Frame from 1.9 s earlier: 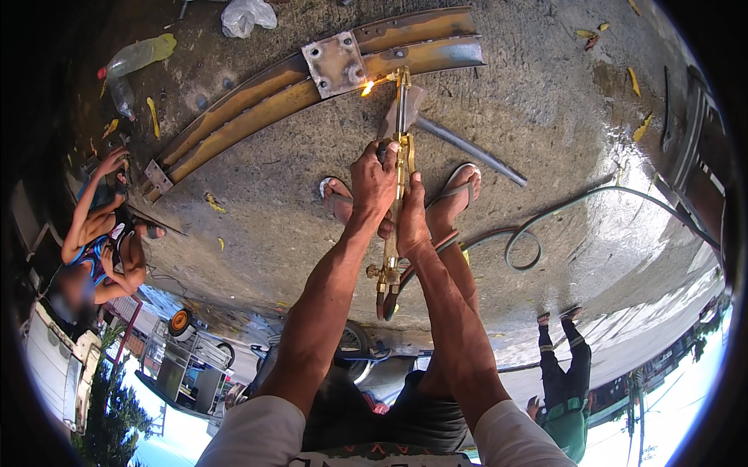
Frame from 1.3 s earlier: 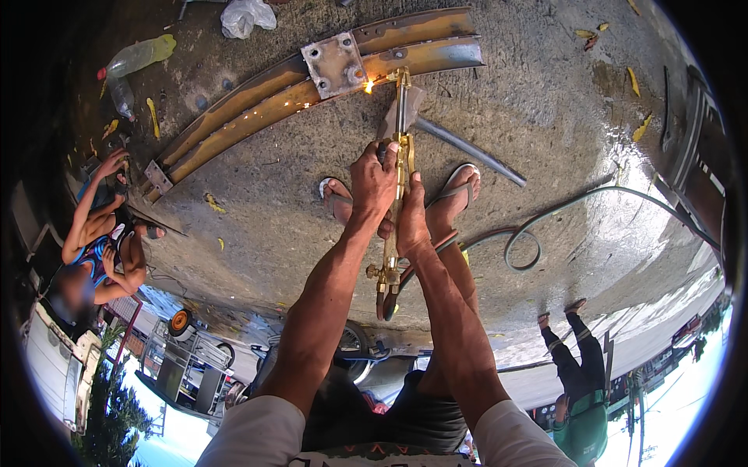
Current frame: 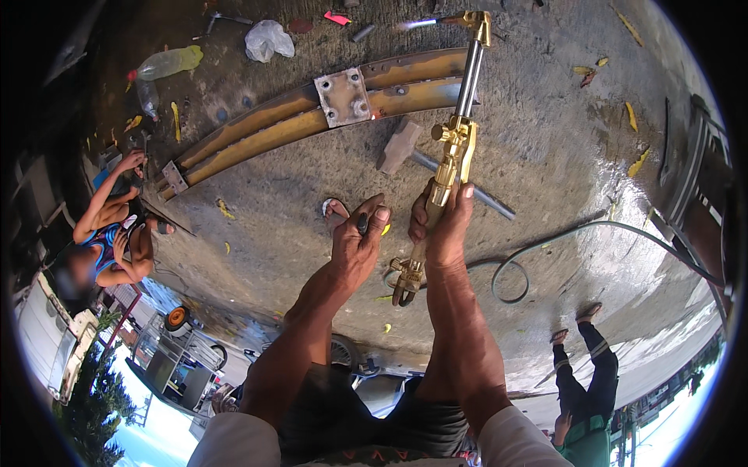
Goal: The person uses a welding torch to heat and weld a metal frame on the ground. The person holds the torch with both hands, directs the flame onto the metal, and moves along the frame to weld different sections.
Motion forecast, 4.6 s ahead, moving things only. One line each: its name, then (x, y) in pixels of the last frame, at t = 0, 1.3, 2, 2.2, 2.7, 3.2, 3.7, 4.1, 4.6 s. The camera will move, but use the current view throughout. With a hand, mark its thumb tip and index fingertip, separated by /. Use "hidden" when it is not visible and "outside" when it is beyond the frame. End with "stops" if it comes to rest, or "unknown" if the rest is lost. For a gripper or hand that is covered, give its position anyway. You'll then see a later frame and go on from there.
brass cutting torch: (451, 158) (399, 144) (391, 145) stops
small black lighter: (362, 224) (375, 165) stops
left hand: (385, 210)/(382, 200) (390, 151)/(397, 168) (385, 151)/(390, 169) stops
right hand: (476, 181)/(426, 194) (421, 148)/(381, 166) (409, 149)/(375, 172) stops

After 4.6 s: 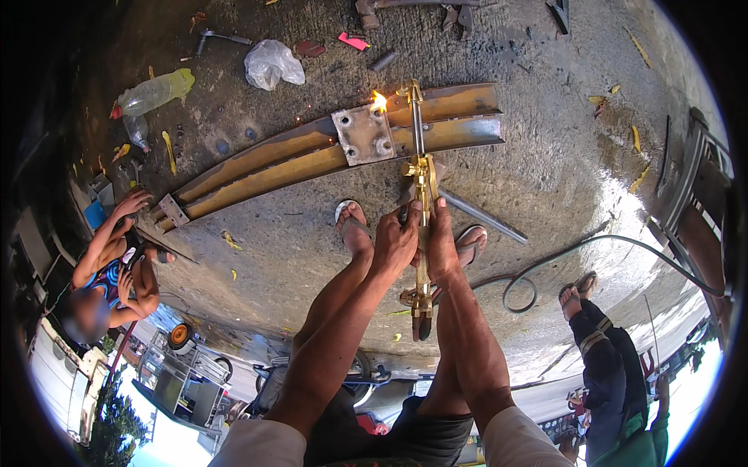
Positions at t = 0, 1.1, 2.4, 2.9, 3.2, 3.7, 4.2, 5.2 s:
left hand: (420, 201)/(418, 219) (420, 203)/(421, 226) (421, 200)/(425, 218) (420, 199)/(425, 218) (423, 200)/(424, 220) (421, 200)/(425, 223) (422, 200)/(426, 221) (419, 198)/(424, 205)

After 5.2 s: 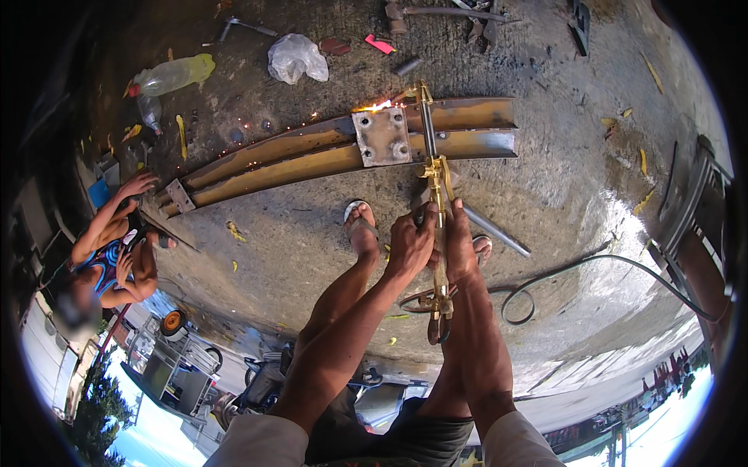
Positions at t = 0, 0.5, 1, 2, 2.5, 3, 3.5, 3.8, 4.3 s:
brass cutting torch: (438, 195) (442, 196) (443, 195) (419, 189) (415, 188) (468, 190) (445, 212) (428, 218) (475, 198)
small black lighter: (418, 216) (421, 216) (422, 216) (408, 212) (405, 216) (411, 239) (401, 244) (400, 241) (402, 253)
left hand: (432, 204)/(436, 212) (435, 204)/(439, 223) (435, 204)/(439, 225) (416, 200)/(422, 219) (413, 202)/(422, 217) (415, 223)/(428, 228) (403, 232)/(417, 239) (405, 229)/(420, 241) (410, 249)/(417, 251)
right hand: (460, 200)/(427, 221) (463, 200)/(429, 224) (462, 200)/(428, 223) (439, 189)/(412, 210) (439, 192)/(410, 206) (503, 207)/(454, 219) (475, 222)/(437, 238) (453, 221)/(427, 237) (487, 223)/(473, 223)

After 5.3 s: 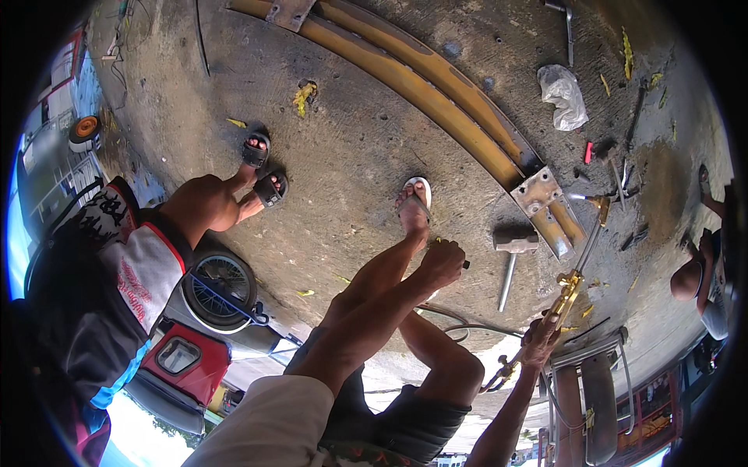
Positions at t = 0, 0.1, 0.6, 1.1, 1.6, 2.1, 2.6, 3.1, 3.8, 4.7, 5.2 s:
brass cutting torch: (561, 304) (558, 317) (522, 341) (474, 369) (446, 362) (457, 367) (456, 368) (460, 367) (454, 355) (470, 324) (460, 307)
small black lighter: (465, 264) (466, 262) (457, 249) (380, 276) (286, 264) (285, 254) (283, 250) (281, 246) (279, 246) (413, 271) (428, 282)
left hand: (456, 266)/(452, 263) (455, 264)/(452, 261) (438, 257)/(440, 247) (360, 275)/(376, 264) (277, 265)/(297, 248) (278, 256)/(301, 240) (277, 251)/(302, 235) (274, 248)/(300, 233) (270, 250)/(297, 232) (428, 283)/(426, 276) (441, 298)/(439, 285)
right hand: (556, 316)/(543, 314) (544, 327)/(532, 329) (506, 339)/(496, 344) (456, 367)/(449, 364) (425, 357)/(426, 350) (431, 362)/(433, 353) (429, 361)/(424, 356) (434, 373)/(428, 350) (433, 377)/(425, 343) (455, 349)/(449, 312) (445, 327)/(440, 296)

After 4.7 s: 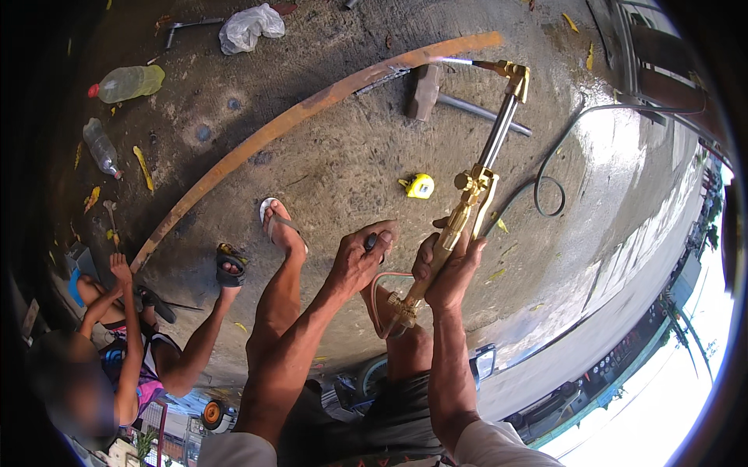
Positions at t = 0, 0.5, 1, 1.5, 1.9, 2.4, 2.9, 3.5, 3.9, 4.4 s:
brass cutting torch: (469, 200) (455, 199) (414, 187) (404, 182) stops
small black lighter: (370, 242) (391, 230) (384, 207) (380, 201) stops
left hand: (389, 232)/(394, 226) (413, 225)/(413, 215) (404, 206)/(403, 202) (398, 198)/(395, 203) (397, 197)/(394, 205) (398, 196)/(394, 200) (398, 196)/(395, 203) stops
right hand: (492, 236)/(438, 221) (470, 230)/(426, 220) (429, 208)/(396, 226) (415, 205)/(385, 226) (414, 204)/(382, 221) (412, 202)/(381, 220) (418, 201)/(385, 220) stops

